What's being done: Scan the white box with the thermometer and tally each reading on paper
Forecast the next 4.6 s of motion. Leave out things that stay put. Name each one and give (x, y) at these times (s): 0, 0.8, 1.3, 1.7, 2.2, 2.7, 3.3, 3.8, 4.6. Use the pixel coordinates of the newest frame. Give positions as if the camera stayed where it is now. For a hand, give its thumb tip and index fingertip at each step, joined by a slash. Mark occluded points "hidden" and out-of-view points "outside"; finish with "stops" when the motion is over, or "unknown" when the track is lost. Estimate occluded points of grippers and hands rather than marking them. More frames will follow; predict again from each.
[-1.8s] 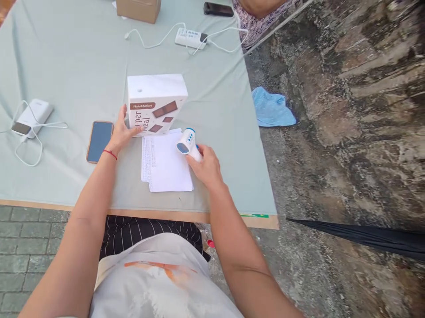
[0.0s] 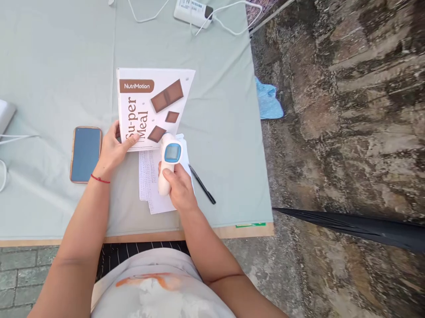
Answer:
white NutriMotion Super Meal box: (153, 106) (157, 92) (159, 97) (162, 101) stops
white and blue infrared thermometer: (169, 162) (211, 148) (199, 152) (203, 156) stops
black pen: (202, 184) (202, 184) (202, 184) (202, 193) (191, 202) (192, 199) (187, 201) (188, 199) (192, 201)
left hand: (141, 135)/(132, 124) (143, 132)/(127, 108) (136, 131)/(124, 120) (145, 170)/(144, 166) (147, 185)/(152, 175) stops
right hand: (163, 168)/(158, 169) (201, 163)/(212, 149) (199, 171)/(202, 169) (201, 188)/(192, 181) (171, 189)/(166, 184) (165, 189)/(163, 190) (162, 190)/(160, 191) (164, 190)/(162, 191) (166, 190)/(164, 191)

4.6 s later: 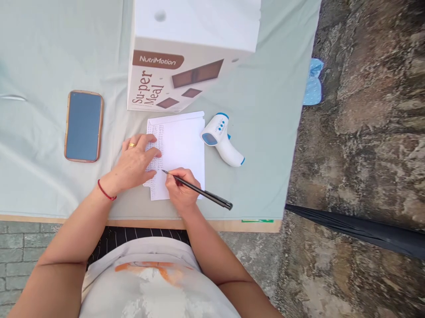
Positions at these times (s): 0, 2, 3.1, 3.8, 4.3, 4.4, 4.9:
white NutriMotion Super Meal box: (189, 49) (182, 42) (171, 56) (171, 62) (180, 55) (183, 59) (190, 60)
white and blue infrared thermometer: (221, 140) (211, 134) (179, 135) (202, 150) (211, 142) (212, 140) (218, 150)
black pen: (198, 189) (178, 174) (178, 174) (178, 174) (178, 174) (178, 174) (188, 181)
left hand: (150, 168)/(157, 158) (153, 93)/(135, 48) (150, 94)/(138, 77) (151, 108)/(138, 94) (151, 112)/(140, 85) (151, 113)/(139, 87) (142, 151)/(140, 151)
right hand: (169, 176)/(167, 176) (206, 149)/(220, 132) (170, 148)/(167, 151) (182, 168)/(188, 154) (200, 156)/(215, 147) (191, 161)/(199, 155) (185, 176)/(187, 160)

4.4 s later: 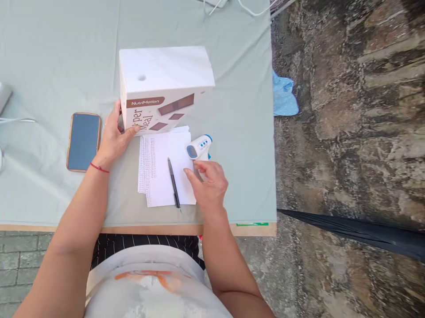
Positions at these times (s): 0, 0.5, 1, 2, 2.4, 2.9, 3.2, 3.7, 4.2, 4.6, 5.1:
white and blue infrared thermometer: (201, 150) (203, 159) stops
black pen: (173, 183) (180, 187) (191, 191) (184, 194) (185, 194) (185, 195) (187, 196) (186, 194) (187, 195) (188, 198) (173, 182)
left hand: (143, 130)/(133, 109) (138, 162)/(136, 162) (148, 181)/(149, 170) (148, 182)/(149, 170) (148, 182)/(150, 170) (149, 182)/(150, 170) (149, 182)/(150, 170) (149, 181)/(150, 170) (148, 182)/(149, 170) (143, 179)/(143, 168) (145, 131)/(130, 98)
right hand: (183, 169)/(190, 164) (177, 182)/(178, 169) (163, 183)/(164, 183) (160, 183)/(161, 188) (161, 183)/(163, 186) (162, 183)/(163, 187) (163, 183)/(165, 187) (162, 183)/(165, 186) (165, 182)/(166, 187) (174, 180)/(171, 177) (176, 173)/(165, 166)

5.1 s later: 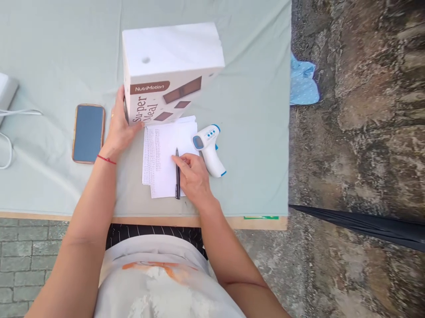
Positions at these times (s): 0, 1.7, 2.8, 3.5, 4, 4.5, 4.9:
white NutriMotion Super Meal box: (169, 74) (161, 83) hidden hidden (179, 82) stops
white and blue infrared thermometer: (209, 148) (176, 141) (204, 154) (207, 150) (210, 153) stops
black pen: (178, 174) (173, 172) (173, 172) (173, 172) (183, 172) (178, 179) (197, 190)
left hand: (149, 121)/(134, 87) (140, 118)/(140, 101) unknown
right hand: (181, 165)/(169, 158) (171, 146)/(161, 145) (191, 164)/(189, 161) (196, 161)/(205, 152) (181, 168)/(176, 153) (173, 178)/(174, 156) (173, 176)/(166, 173)

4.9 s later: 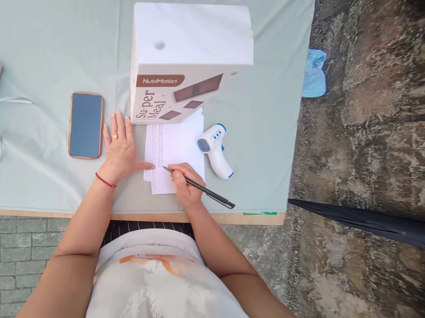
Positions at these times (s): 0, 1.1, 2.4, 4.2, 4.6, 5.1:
white NutriMotion Super Meal box: (188, 64) (188, 64) (188, 64) (167, 63) stops
white and blue infrared thermometer: (215, 149) (215, 149) (215, 149) (220, 139) (183, 129) (182, 129)
black pen: (199, 186) (192, 185) (194, 185) (180, 184) stops
left hand: (154, 169)/(128, 117) (155, 170)/(131, 116) (156, 169)/(132, 116) (145, 107)/(140, 98) (141, 109)/(139, 95) (141, 110)/(138, 90)
right hand: (175, 172)/(167, 169) (167, 173)/(163, 175) (170, 172)/(165, 175) (205, 154)/(198, 151) (175, 139)/(171, 140) (174, 140)/(170, 141)

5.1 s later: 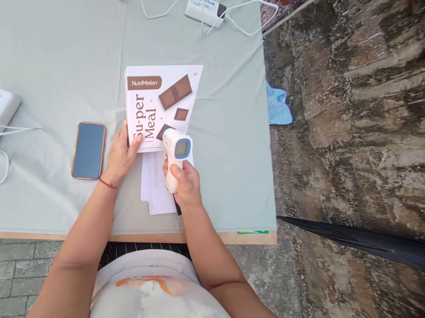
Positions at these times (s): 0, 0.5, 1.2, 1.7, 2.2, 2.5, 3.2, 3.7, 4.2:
white NutriMotion Super Meal box: (161, 106) (160, 102) (160, 97) (165, 103) (175, 102) stops
white and blue infrared thermometer: (176, 155) (191, 162) (203, 166) (205, 171) stops
black pen: (177, 205) (177, 205) (177, 205) (176, 189) (196, 208) (194, 204) (187, 207) stops
right hand: (170, 164)/(166, 164) (177, 176)/(179, 168) (193, 178)/(203, 167) (171, 184)/(171, 178) (178, 195)/(168, 186) (166, 194)/(166, 193) (164, 196)/(162, 197) stops

